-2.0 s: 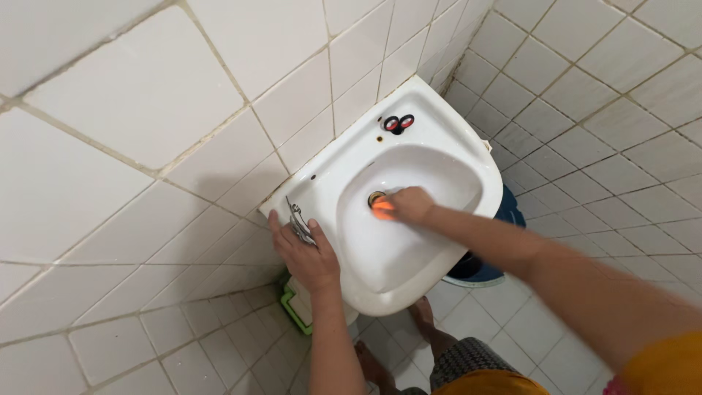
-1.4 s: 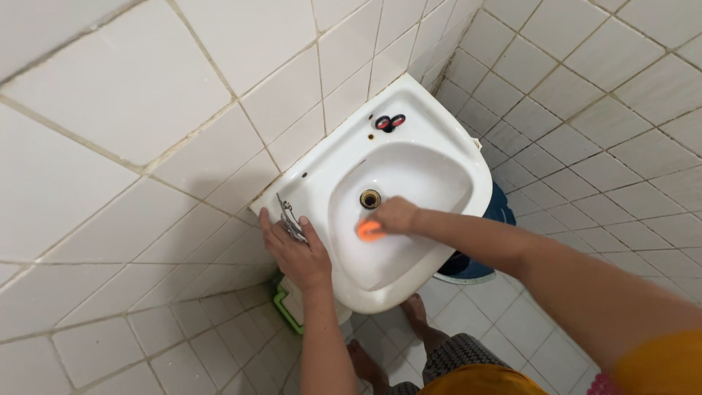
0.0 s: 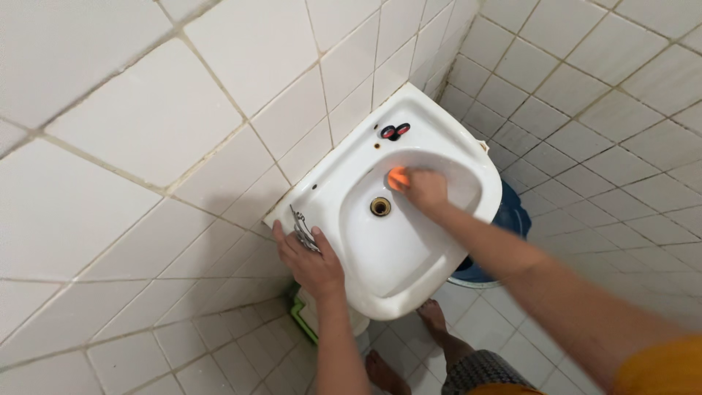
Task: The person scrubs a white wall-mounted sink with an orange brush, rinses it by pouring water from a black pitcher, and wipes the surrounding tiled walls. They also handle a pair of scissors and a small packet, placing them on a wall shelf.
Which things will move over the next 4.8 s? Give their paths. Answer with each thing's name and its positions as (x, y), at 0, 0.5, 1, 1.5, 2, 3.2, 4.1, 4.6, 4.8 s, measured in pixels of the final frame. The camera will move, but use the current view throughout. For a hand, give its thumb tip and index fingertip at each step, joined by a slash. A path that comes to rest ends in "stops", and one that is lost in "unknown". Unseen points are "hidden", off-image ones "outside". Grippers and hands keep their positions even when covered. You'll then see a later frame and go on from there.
orange scrub brush: (400, 179) (383, 191) (359, 210) (369, 200) (342, 198) (381, 213) (354, 206) (286, 209) (314, 242)
bunch of metal nail clippers: (303, 232) (303, 229) (304, 228) (304, 225) (300, 228) (299, 233) (270, 272) (244, 343) (259, 333)
left hand: (314, 226)/(300, 231) (313, 228)/(298, 234) (311, 228)/(299, 236) (313, 227)/(295, 232) (313, 227)/(298, 232) (311, 227)/(295, 232) (284, 249)/(271, 242) (270, 312)/(276, 297) (281, 303)/(289, 290)
right hand: (396, 183)/(406, 178) (393, 173)/(386, 188) (367, 179)/(364, 197) (374, 185)/(368, 201) (346, 186)/(355, 183) (378, 195)/(361, 153) (353, 208)/(365, 200) (292, 222)/(300, 197) (312, 258)/(312, 229)

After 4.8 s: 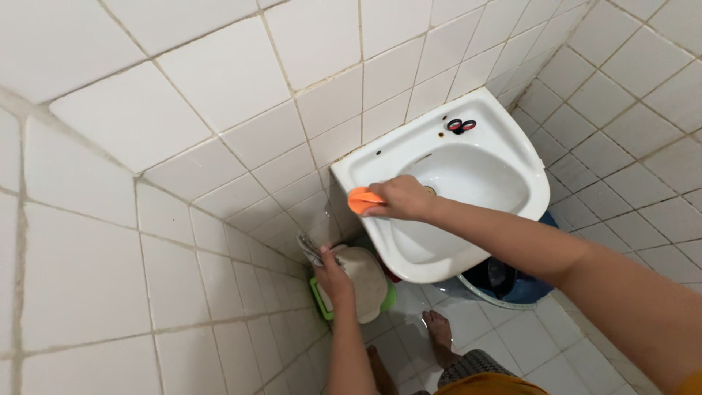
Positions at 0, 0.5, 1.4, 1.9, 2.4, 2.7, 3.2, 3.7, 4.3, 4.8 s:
orange scrub brush: (366, 201) (351, 190) (465, 206) (339, 212) (345, 216) (345, 216) (346, 203) (330, 192) (359, 237) (363, 253)
bunch of metal nail clippers: (310, 250) (312, 256) (421, 213) (420, 204) stops
left hand: (322, 247)/(328, 243) (322, 260)/(326, 259) (427, 220)/(415, 203) (328, 219)/(331, 212) (336, 198)/(338, 197) (336, 202)/(338, 202) (341, 195)/(340, 194) (327, 187)/(325, 182) (352, 227)/(354, 225) (356, 251)/(357, 251)
right hand: (362, 212)/(367, 191) (352, 194)/(359, 175) (467, 197)/(466, 186) (370, 242)/(348, 218) (423, 233)/(409, 218) (415, 236)/(407, 226) (398, 228)/(391, 219) (403, 192)/(396, 184) (400, 206)/(395, 202) (424, 240)/(418, 237)

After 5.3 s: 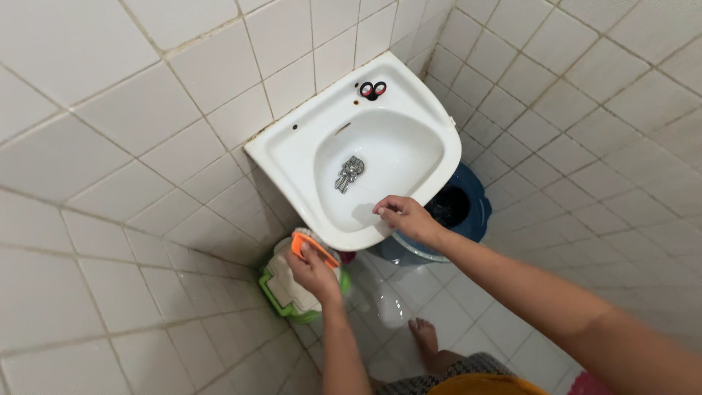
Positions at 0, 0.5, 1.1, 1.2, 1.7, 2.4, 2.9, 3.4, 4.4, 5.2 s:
orange scrub brush: (315, 250) (380, 249) (404, 243) (408, 236) (429, 218) (437, 200) (458, 176) (455, 184) (469, 159) (415, 79)
left hand: (307, 244)/(308, 245) (379, 249)/(372, 246) (413, 249)/(400, 242) (420, 251)/(412, 240) (366, 219)/(366, 205) (386, 213)/(385, 205) (390, 211)/(390, 203) (390, 212)/(391, 203) (453, 151)/(442, 154) (452, 152)/(446, 160)
right hand: (382, 212)/(379, 215) (423, 221)/(417, 223) (410, 268)/(406, 253) (414, 257)/(411, 245) (420, 216)/(421, 214) (430, 202)/(430, 199) (456, 171)/(457, 181) (456, 178)/(453, 183) (467, 139)/(456, 139) (408, 66)/(400, 75)

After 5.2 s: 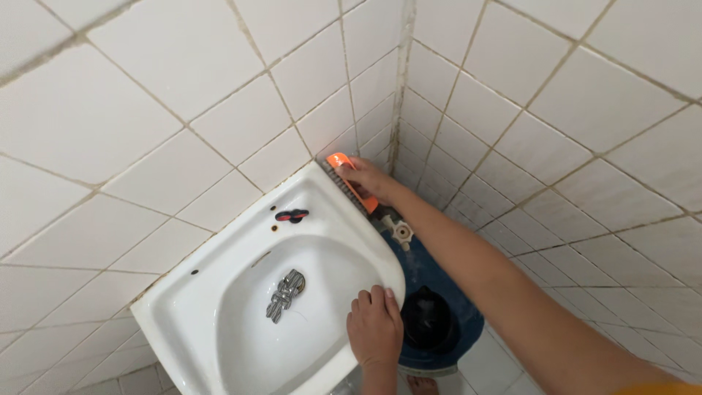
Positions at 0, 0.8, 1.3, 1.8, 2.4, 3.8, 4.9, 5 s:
orange scrub brush: (351, 182) (368, 207) (436, 312) (394, 321) (393, 320) (341, 238) (295, 285) (295, 285)
black water pitcher with handle: (426, 319) (426, 319) (426, 319) (418, 322) (416, 327) (379, 225) (286, 288) (285, 296)
left hand: (386, 290)/(381, 297) (385, 290)/(378, 296) (445, 334)/(423, 302) (385, 319)/(380, 303) (388, 312)/(383, 304) (333, 236)/(330, 223) (300, 286)/(303, 265) (299, 287)/(293, 279)
right hand: (337, 172)/(336, 174) (362, 216)/(372, 195) (460, 291)/(438, 294) (380, 321)/(375, 303) (420, 295)/(428, 290) (436, 254)/(455, 213) (357, 307)/(372, 264) (356, 310)/(370, 265)

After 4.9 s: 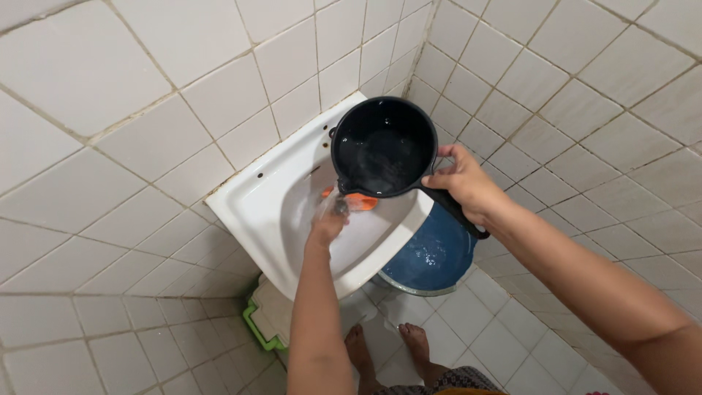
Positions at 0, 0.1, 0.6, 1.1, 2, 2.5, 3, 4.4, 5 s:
bunch of metal nail clippers: (340, 205) (334, 213) hidden hidden (328, 229) stops
black water pitcher with handle: (385, 147) (383, 154) (380, 161) (368, 190) (361, 117) (467, 96) (479, 102) (385, 205) (420, 154)
left hand: (346, 206)/(346, 190) (341, 212)/(334, 208) (340, 201)/(340, 223) (353, 253)/(343, 240) (291, 180)/(287, 166) (383, 139)/(351, 118) (403, 155)/(381, 122) (307, 270)/(304, 250) (303, 184)/(302, 185)
right hand: (427, 180)/(434, 152) (425, 183)/(432, 153) (421, 192)/(431, 155) (412, 213)/(416, 178) (396, 157)/(407, 123) (480, 152)/(497, 112) (486, 156)/(505, 119) (412, 221)/(410, 179) (430, 174)/(430, 131)

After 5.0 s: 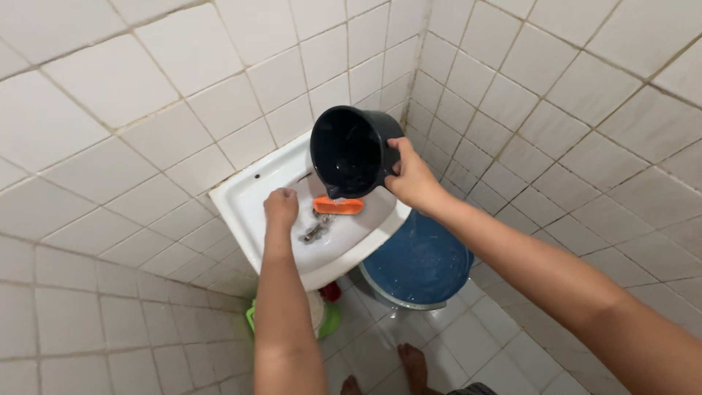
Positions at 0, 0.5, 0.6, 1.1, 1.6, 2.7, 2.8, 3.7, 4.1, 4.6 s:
orange scrub brush: (338, 205) (343, 206) (341, 205) (352, 186) (347, 175) (384, 163) (381, 164) (325, 158) (340, 145) (341, 144)
black and red scissors: (334, 145) (334, 145) (334, 145) (334, 145) (334, 145) (332, 151) (322, 139) (281, 191) (274, 195) (275, 199)
black water pitcher with handle: (353, 153) (421, 129) (433, 129) (448, 217) (419, 245) (367, 191) stops
left hand: (294, 191)/(294, 192) (356, 205)/(356, 200) (348, 215)/(351, 205) (349, 197)/(346, 187) (344, 181)/(346, 169) (329, 158)/(333, 146) (314, 144)/(317, 138) (279, 187)/(280, 180) (272, 190)/(273, 184) (272, 190)/(272, 184)
right hand: (391, 180)/(392, 144) (449, 168)/(454, 146) (461, 178)/(470, 157) (464, 243)/(464, 239) (429, 258)/(427, 254) (394, 165)/(391, 167) (389, 163)/(388, 169) (321, 173)/(339, 172) (324, 167)/(346, 173) (337, 158)/(358, 164)

